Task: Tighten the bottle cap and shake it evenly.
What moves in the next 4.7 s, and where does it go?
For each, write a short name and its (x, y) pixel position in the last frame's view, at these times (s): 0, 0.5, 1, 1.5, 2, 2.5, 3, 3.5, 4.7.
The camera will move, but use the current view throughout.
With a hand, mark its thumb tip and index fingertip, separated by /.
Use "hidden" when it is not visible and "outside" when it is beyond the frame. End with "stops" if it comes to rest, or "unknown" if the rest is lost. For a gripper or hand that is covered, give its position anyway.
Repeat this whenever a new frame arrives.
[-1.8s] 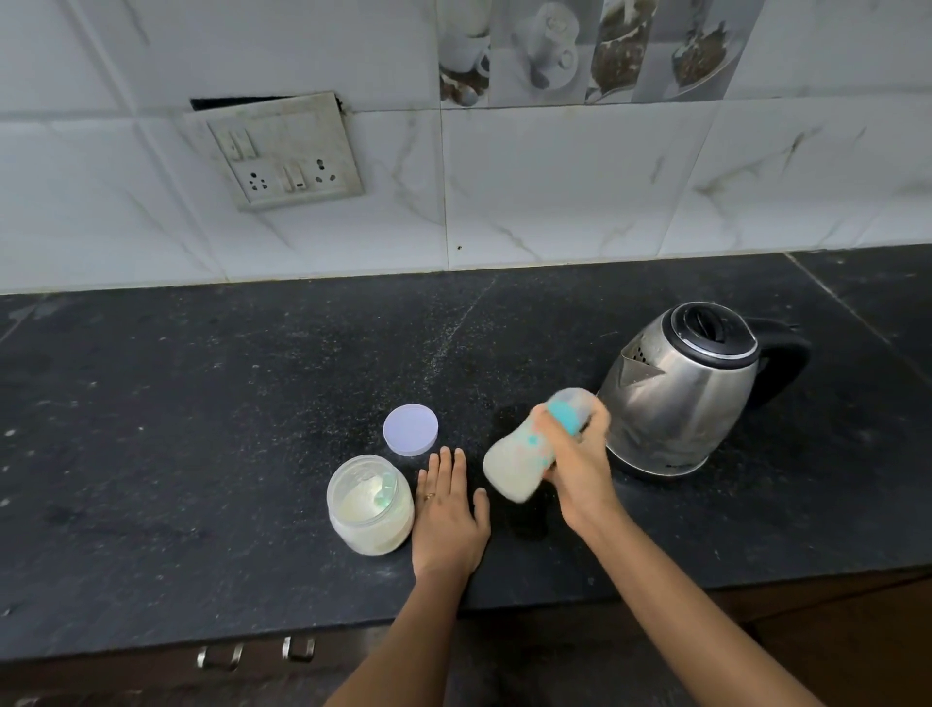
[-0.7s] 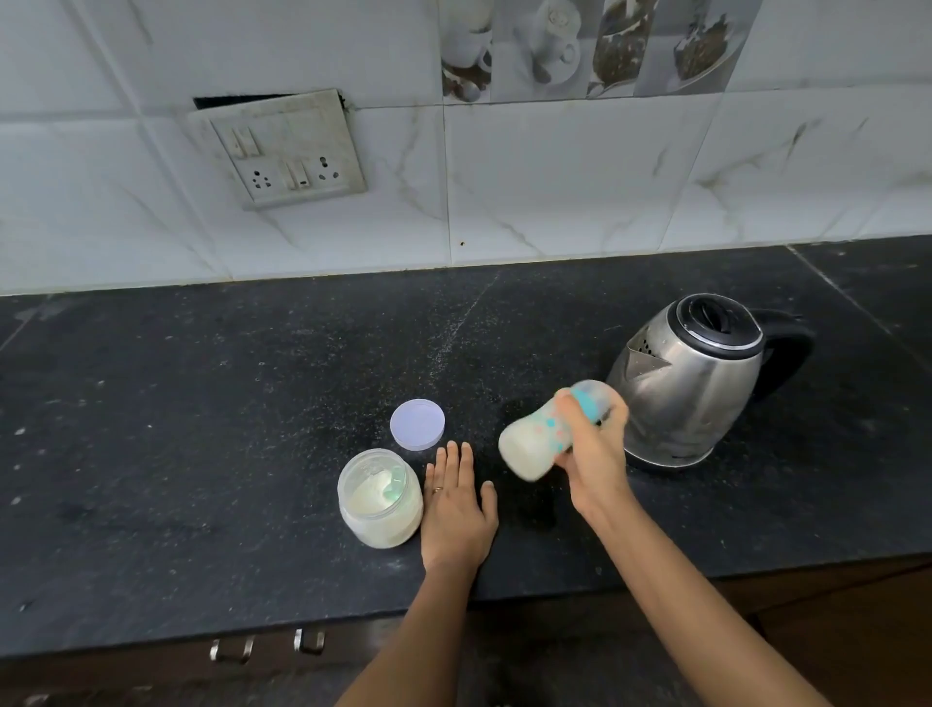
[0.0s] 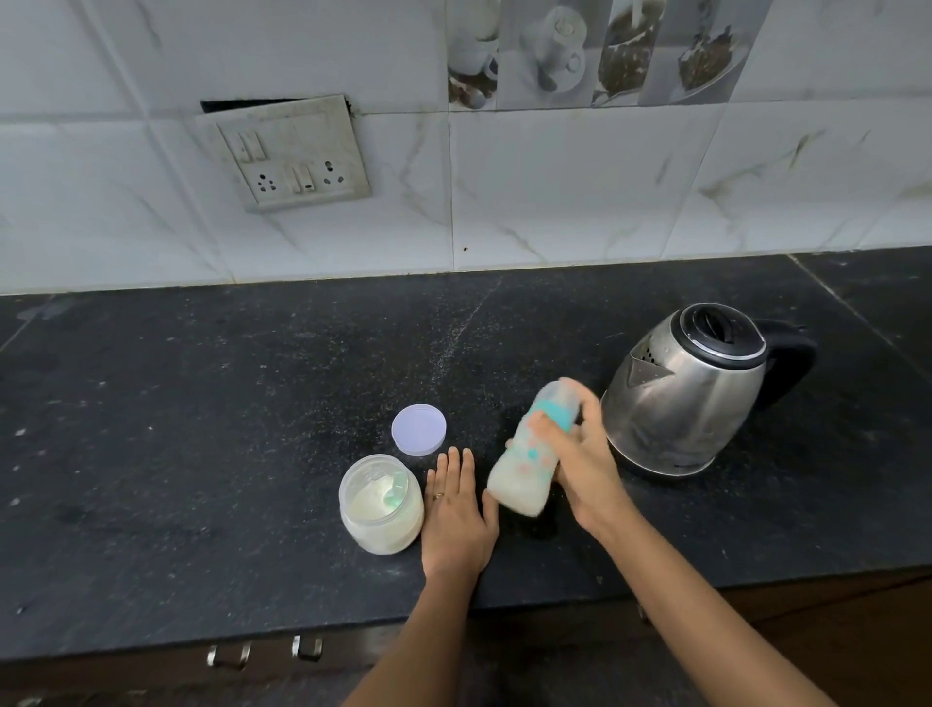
baby bottle with teal collar: (534, 448) (564, 428) (539, 457) (533, 447) (556, 417) (568, 411) (570, 405) (562, 427) (553, 437)
right hand: (529, 415)/(555, 384) (564, 395)/(591, 386) (523, 427)/(539, 389) (539, 407)/(544, 392) (568, 375)/(548, 386) (564, 386)/(538, 400) (577, 371)/(565, 384) (561, 388)/(545, 389) (558, 420)/(533, 371)

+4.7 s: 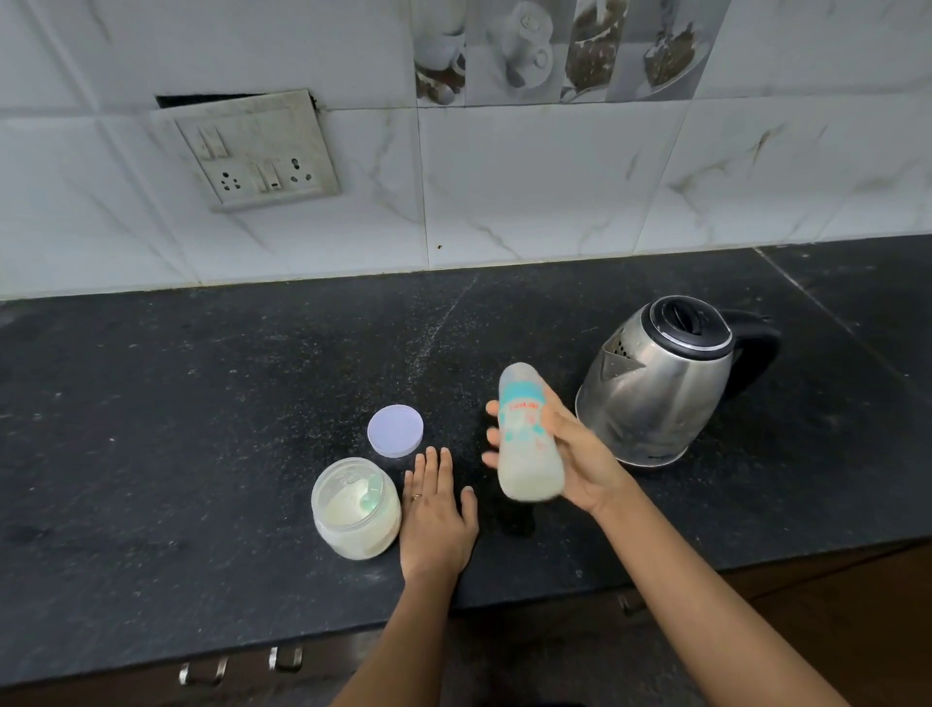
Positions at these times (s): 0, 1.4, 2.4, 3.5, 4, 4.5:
baby bottle with teal collar: (527, 433) (534, 380) (507, 450) (548, 403) (538, 430) (524, 421)
right hand: (530, 416)/(508, 368) (542, 357)/(517, 337) (491, 440)/(490, 366) (545, 353)/(515, 355) (533, 381)/(511, 380) (530, 387)/(501, 377)

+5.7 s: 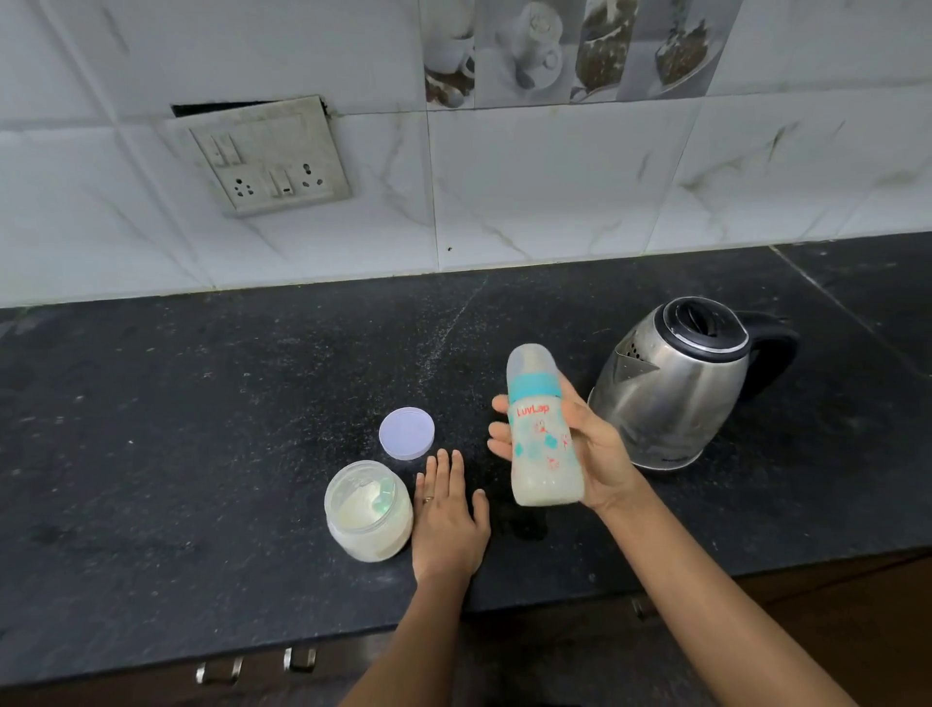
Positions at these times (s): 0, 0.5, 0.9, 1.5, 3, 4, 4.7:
baby bottle with teal collar: (542, 429) (535, 436) (532, 414) (537, 420) (552, 418) (529, 437) (547, 387)
right hand: (541, 396)/(513, 367) (534, 409)/(510, 374) (544, 403)/(512, 372) (551, 408)/(519, 377) (562, 387)/(542, 379) (530, 397)/(509, 384) (560, 361)/(535, 364)

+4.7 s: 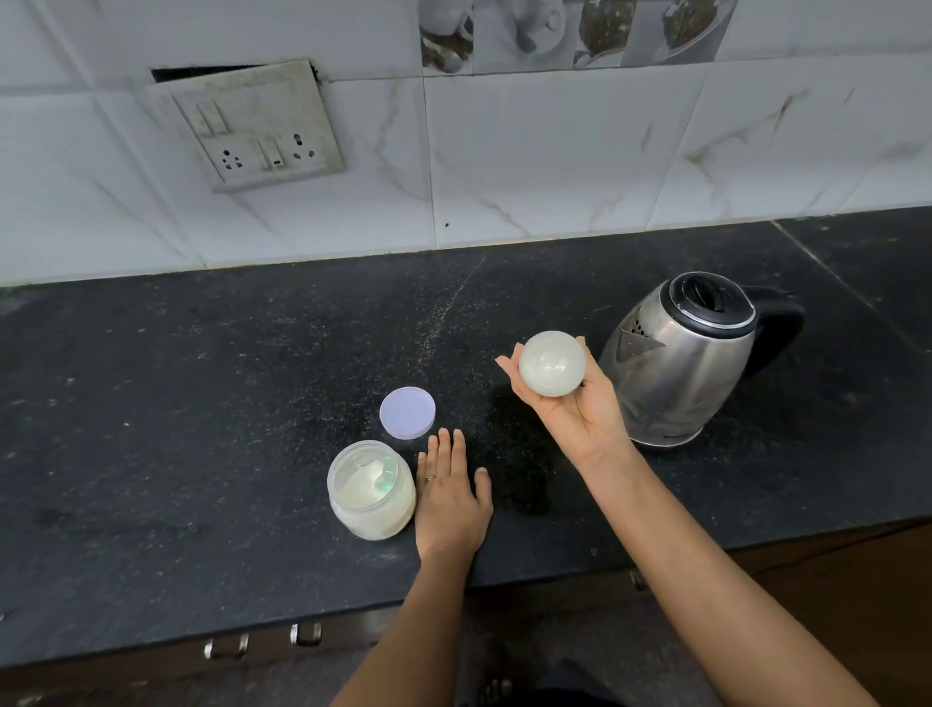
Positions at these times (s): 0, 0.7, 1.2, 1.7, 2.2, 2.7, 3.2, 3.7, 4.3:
baby bottle with teal collar: (552, 364) (569, 357) (553, 360) (543, 370) (547, 395) (539, 411) (528, 411) (539, 396) (544, 389)
right hand: (566, 338)/(538, 342) (591, 323)/(549, 319) (573, 323)/(538, 326) (559, 341)/(536, 331) (551, 373)/(537, 334) (536, 398)/(538, 331) (527, 397)/(531, 330) (537, 363)/(539, 324) (544, 365)/(548, 334)

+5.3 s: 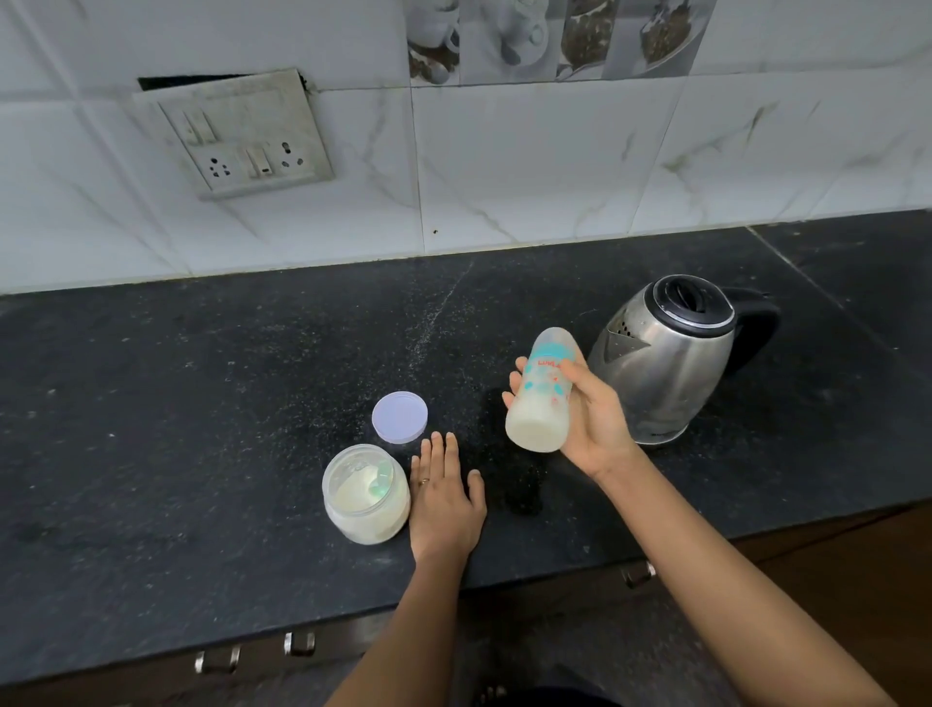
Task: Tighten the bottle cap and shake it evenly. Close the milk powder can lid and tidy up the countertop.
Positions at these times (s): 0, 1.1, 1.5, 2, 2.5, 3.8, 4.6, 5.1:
baby bottle with teal collar: (545, 391) (520, 412) (522, 414) (522, 414) (522, 414) (522, 414) (522, 414) (517, 404)
clear milk powder jar: (367, 496) (367, 496) (367, 496) (367, 496) (367, 486) (376, 466) (378, 459) (383, 429)
round lavender lid: (400, 417) (400, 417) (400, 417) (400, 417) (401, 437) (366, 449) (371, 437) (376, 404)
left hand: (470, 468)/(446, 432) (471, 469)/(446, 433) (476, 476)/(453, 443) (417, 556)/(376, 546) (403, 509)/(341, 461) (415, 478)/(360, 440) (427, 485)/(341, 441) (408, 462)/(357, 430)
right hand: (555, 366)/(531, 342) (523, 427)/(517, 370) (527, 416)/(536, 356) (393, 455)/(408, 374) (436, 448)/(333, 401) (376, 480)/(340, 451) (437, 494)/(445, 447) (506, 442)/(521, 402)

